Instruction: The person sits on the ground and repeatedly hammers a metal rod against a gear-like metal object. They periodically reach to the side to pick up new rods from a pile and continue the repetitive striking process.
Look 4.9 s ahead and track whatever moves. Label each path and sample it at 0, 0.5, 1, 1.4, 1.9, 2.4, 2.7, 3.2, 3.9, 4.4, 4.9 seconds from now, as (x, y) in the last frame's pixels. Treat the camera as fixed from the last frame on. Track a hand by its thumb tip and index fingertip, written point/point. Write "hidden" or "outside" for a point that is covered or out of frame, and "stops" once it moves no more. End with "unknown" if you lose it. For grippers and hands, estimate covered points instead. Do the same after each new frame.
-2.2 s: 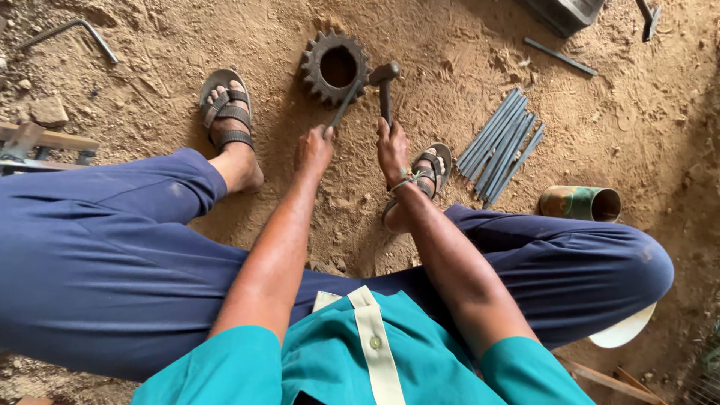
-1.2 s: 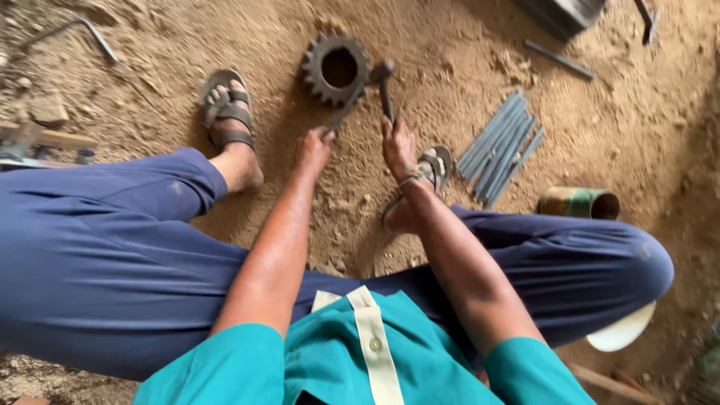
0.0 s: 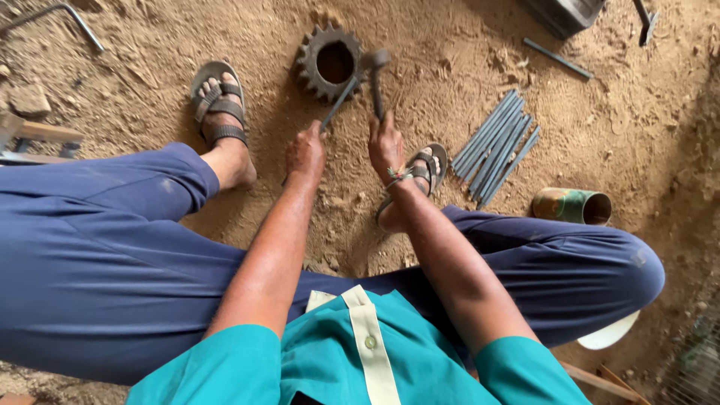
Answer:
hammer: (376, 89) (381, 90) (390, 77) (373, 95) (385, 77) (387, 93) (390, 73) (369, 98) (371, 113) (368, 118) (357, 107)
gray metal rod: (336, 107) (334, 109) (342, 109) (340, 112) (342, 106) (338, 105) (338, 104) (329, 114) outside outside outside
left hand: (316, 128)/(320, 141) (315, 131)/(319, 136) (325, 130)/(324, 134) (324, 130)/(322, 132) (323, 129)/(322, 134) (326, 128)/(322, 133) (323, 127)/(323, 135) (322, 126)/(317, 127) outside outside outside
right hand: (377, 119)/(381, 119) (382, 113)/(383, 123) (388, 106)/(383, 113) (378, 117)/(381, 120) (383, 110)/(385, 115) (386, 112)/(383, 125) (386, 106)/(385, 110) (370, 116)/(369, 126) (363, 117)/(361, 129) (359, 122)/(358, 132) (349, 114)/(348, 123)

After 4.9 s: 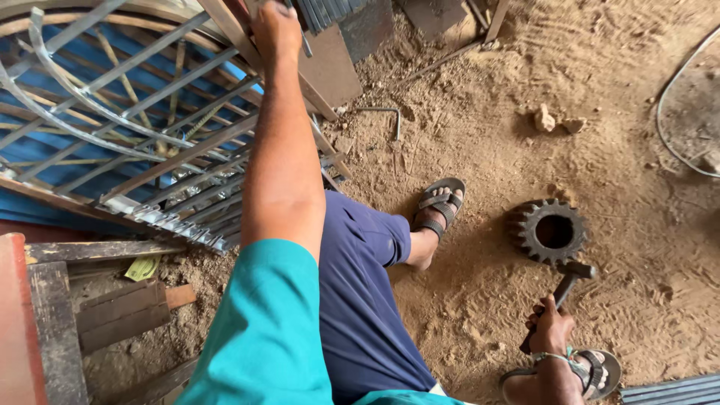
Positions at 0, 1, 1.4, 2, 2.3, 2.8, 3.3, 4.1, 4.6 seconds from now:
hammer: (560, 294) (557, 314) (559, 318) (556, 320) (558, 322) (568, 308) (542, 309) (557, 293) (553, 289)
left hand: (291, 16)/(280, 17) (301, 35)/(288, 18) (315, 62)/(290, 17) (317, 55)/(292, 15) (320, 55)/(294, 16) (317, 33)/(290, 0) (460, 224)/(460, 195) (465, 308)/(470, 287) (466, 298)/(467, 278)
right hand: (549, 293)/(541, 299) (544, 310)/(538, 314) (546, 311)/(541, 317) (546, 311)/(540, 318) (547, 314)/(542, 320) (553, 309)/(547, 323) (518, 307)/(522, 305) (538, 294)/(544, 296) (611, 360)/(613, 365)

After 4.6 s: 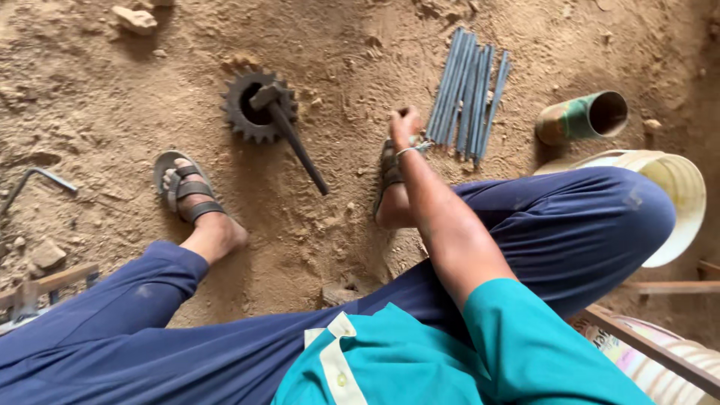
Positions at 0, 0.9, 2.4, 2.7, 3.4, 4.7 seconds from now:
hammer: (287, 129) (287, 129) (287, 129) (302, 142) (288, 124) (329, 122)
gray metal rod: hidden hidden (270, 105) (246, 128) (259, 124) (306, 137)
left hand: (266, 226)/(255, 210) (270, 219)/(261, 209) (291, 141)/(289, 141) (267, 143)/(262, 144) (273, 151)/(272, 149) (313, 178)/(299, 165)
right hand: (392, 110)/(398, 110) (431, 130)/(443, 125) (291, 186)/(286, 172) (303, 158)/(319, 143) (297, 146)/(313, 159) (340, 138)/(344, 159)

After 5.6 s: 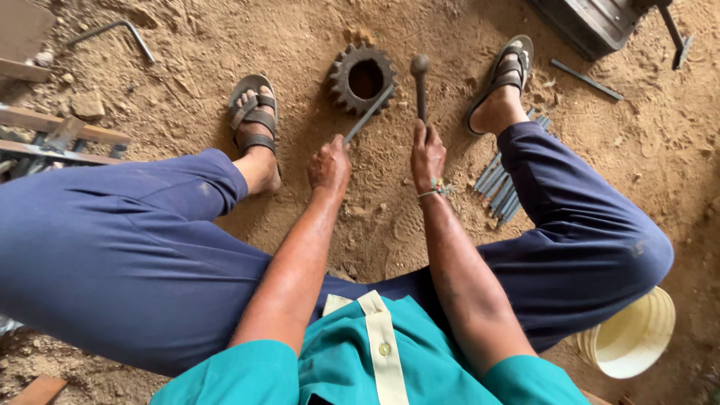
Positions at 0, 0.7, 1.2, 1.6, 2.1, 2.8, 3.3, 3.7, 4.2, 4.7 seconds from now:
hammer: (421, 99) (417, 104) (410, 107) (422, 103) (400, 113) (414, 107) (414, 103) (416, 100) (403, 109) (410, 108)
left hand: (340, 143)/(340, 148) (345, 145)/(342, 157) (342, 145)/(339, 156) (341, 144)/(337, 151) (338, 147)/(334, 153) (326, 150)/(329, 151) (328, 150)/(333, 150) (337, 147)/(337, 154) (340, 146)/(340, 160) (341, 141)/(339, 152)
right hand: (419, 126)/(416, 136) (415, 129)/(408, 141) (409, 135)/(403, 143) (418, 132)/(407, 146) (409, 133)/(399, 151) (416, 131)/(406, 146) (412, 132)/(401, 147) (417, 129)/(405, 148) (405, 136)/(401, 151) (412, 132)/(415, 137)

